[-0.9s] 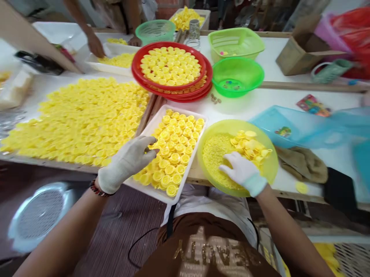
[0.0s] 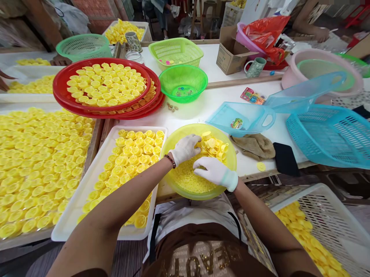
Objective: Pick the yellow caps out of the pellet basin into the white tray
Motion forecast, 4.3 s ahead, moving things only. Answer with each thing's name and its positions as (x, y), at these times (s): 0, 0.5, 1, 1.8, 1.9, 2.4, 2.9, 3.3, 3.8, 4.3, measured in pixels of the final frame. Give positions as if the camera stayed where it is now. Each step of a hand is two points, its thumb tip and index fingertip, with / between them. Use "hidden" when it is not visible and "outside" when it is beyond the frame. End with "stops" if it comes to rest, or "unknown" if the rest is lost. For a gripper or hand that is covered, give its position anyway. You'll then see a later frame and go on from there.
yellow plastic cap: (199, 144) (193, 156) (190, 164) (82, 194) (88, 196) hidden hidden hidden hidden hidden
yellow plastic cap: hidden hidden hidden hidden hidden hidden hidden (197, 142) (189, 159) (190, 160)
left hand: (198, 148)/(200, 143) (191, 161)/(193, 154) (191, 168)/(191, 161) (90, 195)/(85, 191) (93, 199)/(91, 192) (91, 196)/(100, 195) unknown
right hand: (196, 171)/(193, 172) (197, 157)/(194, 155) (196, 164)/(196, 162) (197, 177)/(194, 174) (196, 177)/(194, 173) (193, 167)/(191, 163) (188, 179)/(192, 178) (197, 173)/(194, 174) (192, 163)/(190, 164) (197, 160)/(196, 156)

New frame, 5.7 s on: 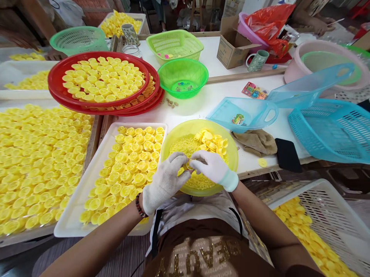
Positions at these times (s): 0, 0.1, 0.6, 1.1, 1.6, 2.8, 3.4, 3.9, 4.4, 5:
yellow plastic cap: (188, 165) (190, 164) (183, 167) (41, 214) (72, 229) (79, 223) hidden hidden hidden hidden
left hand: (188, 168)/(188, 165) (187, 169)/(188, 164) (183, 173)/(181, 166) (56, 215)/(57, 199) (71, 234)/(76, 223) (88, 221)/(79, 227) (154, 207)/(156, 198) (188, 176)/(188, 173) (195, 149)/(196, 148) (188, 157)/(187, 150)
right hand: (191, 163)/(191, 162) (196, 159)/(191, 160) (198, 156)/(193, 156) (195, 167)/(194, 160) (195, 167)/(195, 161) (195, 166)/(195, 160) (187, 173)/(185, 166) unknown

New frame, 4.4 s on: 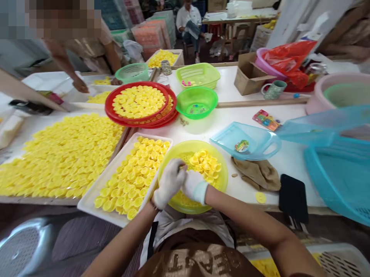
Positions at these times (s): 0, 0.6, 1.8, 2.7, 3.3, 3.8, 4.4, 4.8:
yellow plastic cap: hidden (180, 170) (180, 175) (180, 176) (145, 154) (131, 151) hidden hidden
left hand: (186, 169)/(189, 168) (180, 174)/(183, 167) (179, 179)/(180, 172) (182, 181)/(184, 175) (146, 158)/(146, 153) (132, 155)/(130, 155) (135, 148)/(137, 147) (193, 155)/(194, 155)
right hand: (180, 187)/(182, 185) (187, 190)/(190, 184) (185, 177)/(182, 176) (183, 177)/(180, 174) (189, 186)/(188, 184) (189, 188)/(188, 186) (174, 186)/(184, 184) (184, 189)/(183, 187)

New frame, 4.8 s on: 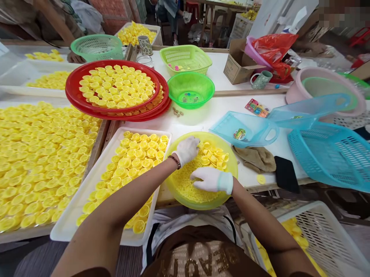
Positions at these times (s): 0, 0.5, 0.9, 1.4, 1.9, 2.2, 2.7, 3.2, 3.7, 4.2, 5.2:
yellow plastic cap: (199, 145) (195, 153) (191, 161) (192, 165) (169, 161) (105, 159) hidden hidden hidden hidden hidden
yellow plastic cap: hidden hidden hidden hidden hidden hidden hidden (201, 145) (192, 157) (194, 166) (182, 174)
left hand: (197, 147)/(197, 147) (185, 161)/(189, 156) (189, 165)/(191, 159) (193, 170)/(193, 161) (170, 164)/(167, 159) (108, 161)/(108, 159) (108, 162)/(109, 156) (198, 146)/(199, 146) (192, 156)/(190, 155) (194, 163)/(193, 165) (186, 182)/(185, 171)
right hand: (195, 184)/(191, 182) (197, 182)/(192, 183) (198, 170)/(195, 171) (205, 166)/(202, 167) (200, 179)/(198, 183) (197, 182)/(196, 187) (190, 172)/(189, 172) (192, 185)/(193, 185) (197, 180)/(194, 181) (200, 165)/(197, 165) (189, 174)/(185, 174)

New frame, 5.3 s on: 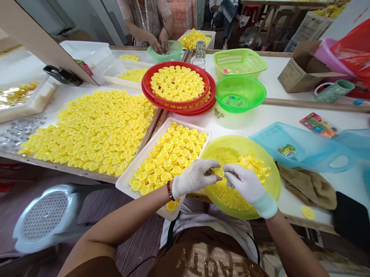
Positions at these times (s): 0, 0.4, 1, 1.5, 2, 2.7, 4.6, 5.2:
yellow plastic cap: (219, 172) (152, 147) hidden hidden hidden hidden hidden hidden
yellow plastic cap: hidden hidden hidden (244, 153) (231, 162) (233, 164) hidden hidden
yellow plastic cap: hidden hidden hidden hidden hidden hidden (243, 160) (229, 167)
left hand: (220, 178)/(220, 169) (156, 149)/(152, 152) (167, 143)/(164, 141) (241, 153)/(243, 155) (223, 163)/(230, 163) (232, 169)/(233, 157) (248, 158)/(247, 149) (227, 170)/(230, 166)
right hand: (226, 173)/(222, 172) (226, 177)/(222, 176) (215, 177)/(221, 176) (228, 181)/(223, 182) (234, 164)/(230, 161) (240, 167)/(236, 167) (228, 182)/(226, 183) (233, 168)/(229, 165)

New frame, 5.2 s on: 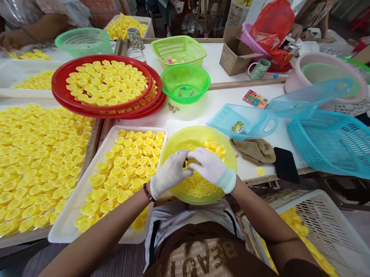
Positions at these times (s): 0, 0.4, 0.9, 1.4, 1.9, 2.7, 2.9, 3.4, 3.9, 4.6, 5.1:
yellow plastic cap: (188, 163) (187, 166) (179, 169) (68, 195) hidden hidden hidden hidden hidden hidden hidden
yellow plastic cap: hidden hidden hidden hidden hidden hidden hidden (204, 142) (193, 148) (188, 166) (186, 168)
left hand: (188, 166)/(190, 161) (187, 170)/(188, 163) (180, 175)/(178, 167) (73, 201)/(72, 197) unknown
right hand: (191, 163)/(187, 161) (193, 165)/(192, 164) (195, 163)/(192, 167) (192, 173)/(190, 172) (191, 171)/(189, 172) (188, 180)/(190, 182) (190, 180)/(192, 180) (193, 176)/(192, 176) (194, 175)/(192, 175) (200, 163)/(196, 164) (196, 166)/(189, 166)

